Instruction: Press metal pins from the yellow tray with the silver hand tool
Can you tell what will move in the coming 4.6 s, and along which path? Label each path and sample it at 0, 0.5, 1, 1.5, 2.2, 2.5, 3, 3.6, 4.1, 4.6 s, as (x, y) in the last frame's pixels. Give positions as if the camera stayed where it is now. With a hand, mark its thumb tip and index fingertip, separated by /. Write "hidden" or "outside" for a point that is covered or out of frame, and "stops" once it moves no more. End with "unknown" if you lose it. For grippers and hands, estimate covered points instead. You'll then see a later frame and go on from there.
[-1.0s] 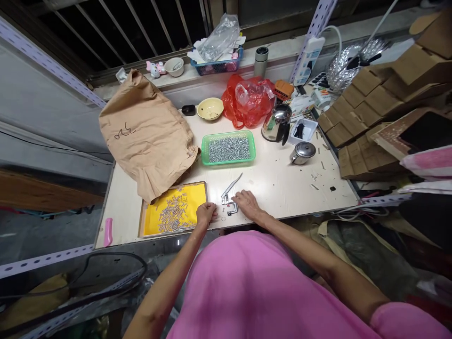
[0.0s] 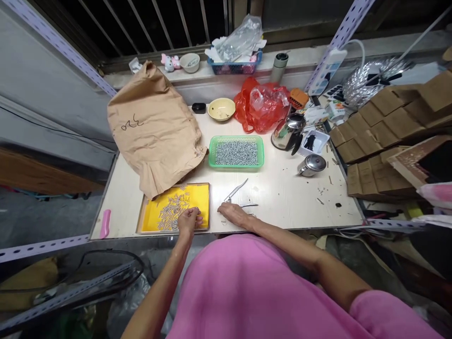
silver hand press pliers: (234, 199) (235, 195) (236, 203) (237, 202) (237, 202) (237, 203) (236, 204) (245, 201) stops
left hand: (198, 210)/(198, 211) (206, 211)/(205, 213) (229, 212)/(227, 215) (233, 213)/(231, 218) (237, 214)/(230, 218) (237, 214)/(230, 217) (233, 214)/(230, 219) (242, 209)/(243, 194) (244, 203)/(244, 202) (243, 209)/(248, 201)
right hand: (222, 215)/(219, 215) (219, 206)/(217, 207) (246, 208)/(242, 206) (252, 208)/(246, 206) (249, 207)/(245, 205) (246, 208)/(238, 187) (245, 206)/(241, 193) (249, 208)/(245, 191) (250, 201)/(249, 201) (250, 204)/(249, 197)

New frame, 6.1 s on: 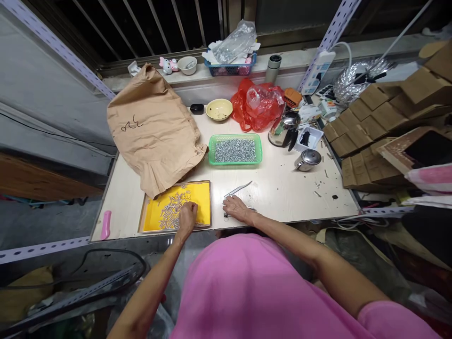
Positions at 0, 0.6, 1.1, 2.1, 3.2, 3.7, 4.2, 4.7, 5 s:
silver hand press pliers: (235, 197) (233, 202) (235, 198) (238, 198) (236, 199) (243, 199) (245, 195) (244, 194) (246, 198)
left hand: (195, 205)/(197, 208) (213, 208)/(210, 210) (227, 206)/(224, 209) (235, 206)/(230, 210) unknown
right hand: (229, 208)/(228, 210) (223, 170)/(219, 167) (247, 207)/(245, 206) (253, 202)/(249, 203) (247, 202)/(241, 186) (247, 201)/(242, 191) (250, 196)/(248, 196) stops

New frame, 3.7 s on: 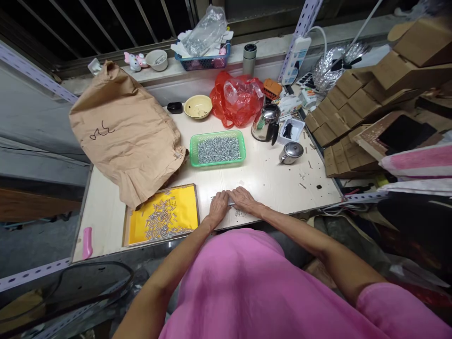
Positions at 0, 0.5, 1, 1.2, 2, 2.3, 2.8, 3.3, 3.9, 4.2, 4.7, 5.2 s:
silver hand press pliers: (230, 201) (232, 196) (231, 195) (233, 199) (221, 207) (223, 205) (222, 203) (222, 203) (229, 195) stops
left hand: (229, 207)/(230, 195) (234, 201)/(232, 198) (232, 199)/(232, 197) (232, 205)/(233, 198) (171, 204)/(176, 204) (174, 200)/(175, 202) (180, 200)/(181, 202) (204, 208)/(203, 210) (204, 209)/(202, 211) (201, 209)/(199, 213) (220, 205)/(216, 209) (229, 204)/(225, 208)
right hand: (234, 202)/(228, 192) (236, 197)/(235, 197) (235, 198)/(235, 196) (237, 200)/(235, 195) (231, 210)/(228, 206) (236, 210)/(230, 207) (226, 212)/(222, 214) (233, 209)/(230, 208) (226, 209)/(220, 208) (214, 213)/(212, 215) (232, 185)/(228, 182) (246, 198)/(243, 198)

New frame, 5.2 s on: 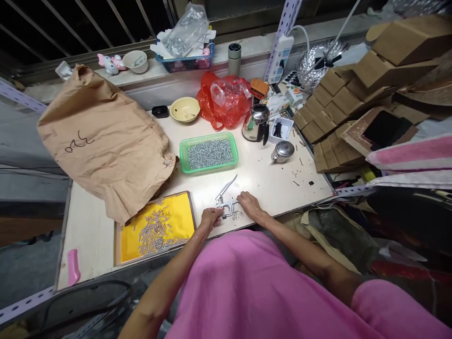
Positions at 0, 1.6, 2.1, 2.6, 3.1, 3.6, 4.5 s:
silver hand press pliers: (227, 201) (227, 201) (233, 201) (234, 204) (228, 200) (221, 205) (214, 216)
left hand: (226, 210)/(221, 214) (228, 210)/(224, 216) (234, 208)/(234, 198) (233, 207)/(234, 208) (230, 210)/(232, 209) (224, 222)/(229, 217) (164, 224)/(167, 226)
right hand: (242, 201)/(239, 202) (238, 202)/(232, 188) (235, 206)/(234, 197) (239, 203)/(236, 205) (237, 201)/(235, 197) (230, 193)/(227, 194) (206, 177)/(203, 172)

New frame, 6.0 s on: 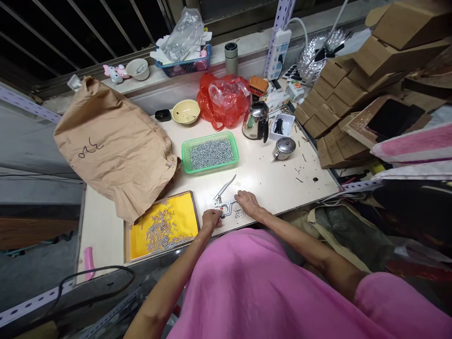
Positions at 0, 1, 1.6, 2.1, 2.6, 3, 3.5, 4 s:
silver hand press pliers: (226, 200) (226, 200) (233, 195) (231, 193) (224, 200) (221, 208) (217, 206) (213, 210)
left hand: (224, 210)/(221, 215) (222, 209)/(221, 211) (233, 200)/(232, 194) (231, 194)/(230, 193) (237, 213)/(242, 206) (226, 228)/(230, 222) (167, 228)/(170, 226) (165, 223)/(169, 225)
right hand: (242, 200)/(238, 201) (235, 200)/(231, 191) (238, 196)/(235, 192) (236, 190)/(234, 191) (237, 186)/(234, 187) (218, 212)/(217, 212) (215, 218)/(216, 221) (197, 179)/(195, 175)

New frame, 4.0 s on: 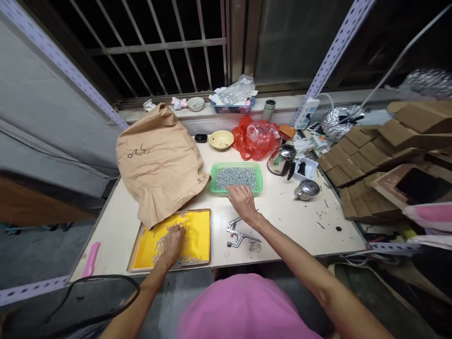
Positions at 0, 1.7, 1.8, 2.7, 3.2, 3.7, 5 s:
silver hand press pliers: (238, 232) (246, 228) (246, 228) (245, 227) (252, 227) (254, 228) (238, 235)
left hand: (183, 233)/(185, 237) (237, 235)/(232, 239) (236, 236)/(232, 240) (234, 237)/(232, 241) (248, 233)/(251, 220) (252, 233)/(252, 228) (224, 248)/(229, 244)
right hand: (229, 197)/(226, 193) (258, 237)/(253, 235) (258, 237)/(253, 236) (251, 235)/(248, 216) (251, 234)/(249, 223) (254, 232)/(254, 227) (236, 236)/(234, 237)

